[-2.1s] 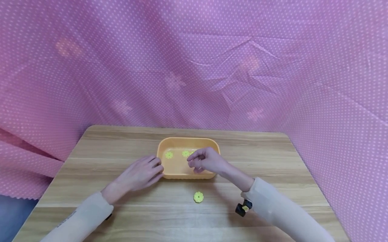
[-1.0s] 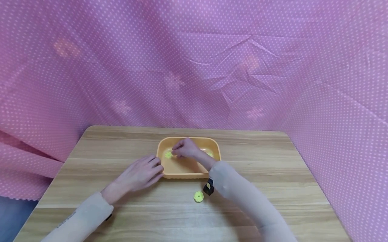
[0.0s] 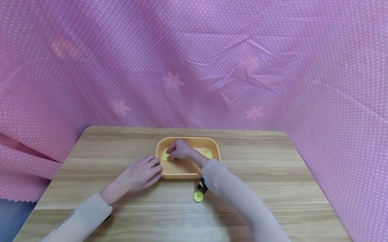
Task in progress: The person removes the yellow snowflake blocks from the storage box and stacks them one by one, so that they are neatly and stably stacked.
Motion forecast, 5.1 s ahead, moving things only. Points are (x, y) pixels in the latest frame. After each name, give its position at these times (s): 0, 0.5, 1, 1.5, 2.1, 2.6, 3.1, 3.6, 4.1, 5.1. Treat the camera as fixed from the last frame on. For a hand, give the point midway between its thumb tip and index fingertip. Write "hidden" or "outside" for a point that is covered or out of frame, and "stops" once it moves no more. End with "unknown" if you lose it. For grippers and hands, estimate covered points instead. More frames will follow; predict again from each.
yellow snowflake block: (166, 156) (165, 158) (166, 159) (168, 157) (173, 156) (178, 155) (182, 155) (188, 156) (196, 167) (201, 193)
right hand: (165, 156) (164, 159) (165, 160) (168, 157) (173, 155) (179, 153) (183, 153) (190, 155) (197, 166) (203, 191)

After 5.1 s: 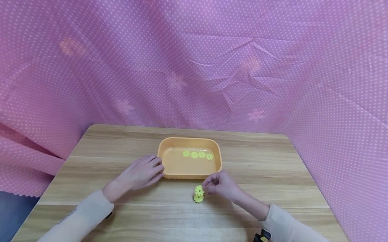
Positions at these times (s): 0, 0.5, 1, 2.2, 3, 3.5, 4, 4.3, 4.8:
left hand: (161, 173) (161, 173) (161, 172) (161, 165) (159, 166) (159, 168) (160, 166) (166, 157) (177, 146)
right hand: (201, 188) (200, 193) (200, 193) (204, 178) (220, 156) (217, 157) stops

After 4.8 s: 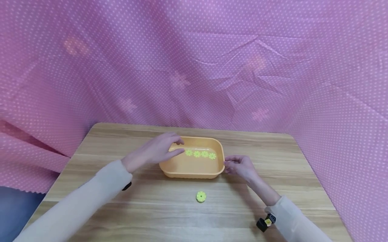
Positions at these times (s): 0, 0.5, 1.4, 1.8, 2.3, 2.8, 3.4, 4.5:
yellow snowflake block: (189, 153) (189, 153) (189, 153) (190, 155) (190, 157) (188, 158) (186, 152) (198, 185)
left hand: (181, 148) (186, 148) (187, 154) (188, 155) (188, 157) (185, 155) (183, 150) (194, 183)

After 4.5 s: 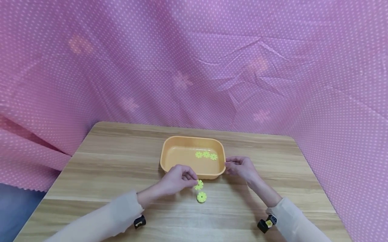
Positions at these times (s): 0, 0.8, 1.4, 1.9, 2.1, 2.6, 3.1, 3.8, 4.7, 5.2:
yellow snowflake block: (199, 184) (202, 194) stops
left hand: (194, 182) (198, 193) (199, 193) (198, 193) (199, 193) (202, 172) (200, 155) (197, 149) (197, 155) (196, 157)

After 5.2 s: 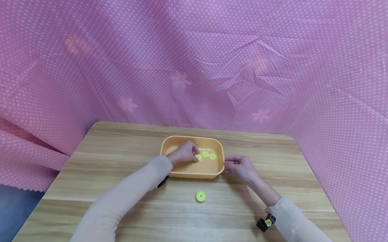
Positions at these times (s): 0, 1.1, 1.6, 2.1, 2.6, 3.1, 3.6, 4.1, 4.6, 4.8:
yellow snowflake block: (198, 157) (192, 156) (193, 160) (197, 172) (201, 187) (202, 196) stops
left hand: (196, 158) (189, 154) (190, 158) (194, 170) (198, 185) (199, 194) stops

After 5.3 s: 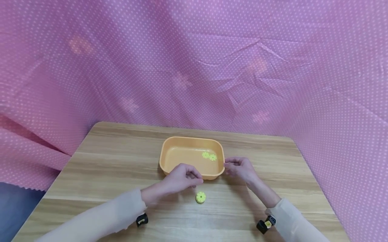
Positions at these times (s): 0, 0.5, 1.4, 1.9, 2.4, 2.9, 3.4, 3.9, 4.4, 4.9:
yellow snowflake block: (206, 155) (206, 155) (206, 155) (207, 157) (205, 157) (203, 158) (203, 160) (203, 159) (199, 160) (199, 159)
left hand: (200, 180) (200, 154) (204, 150) (205, 155) (205, 155) (202, 158) (201, 161) (200, 160) (197, 158) (197, 158)

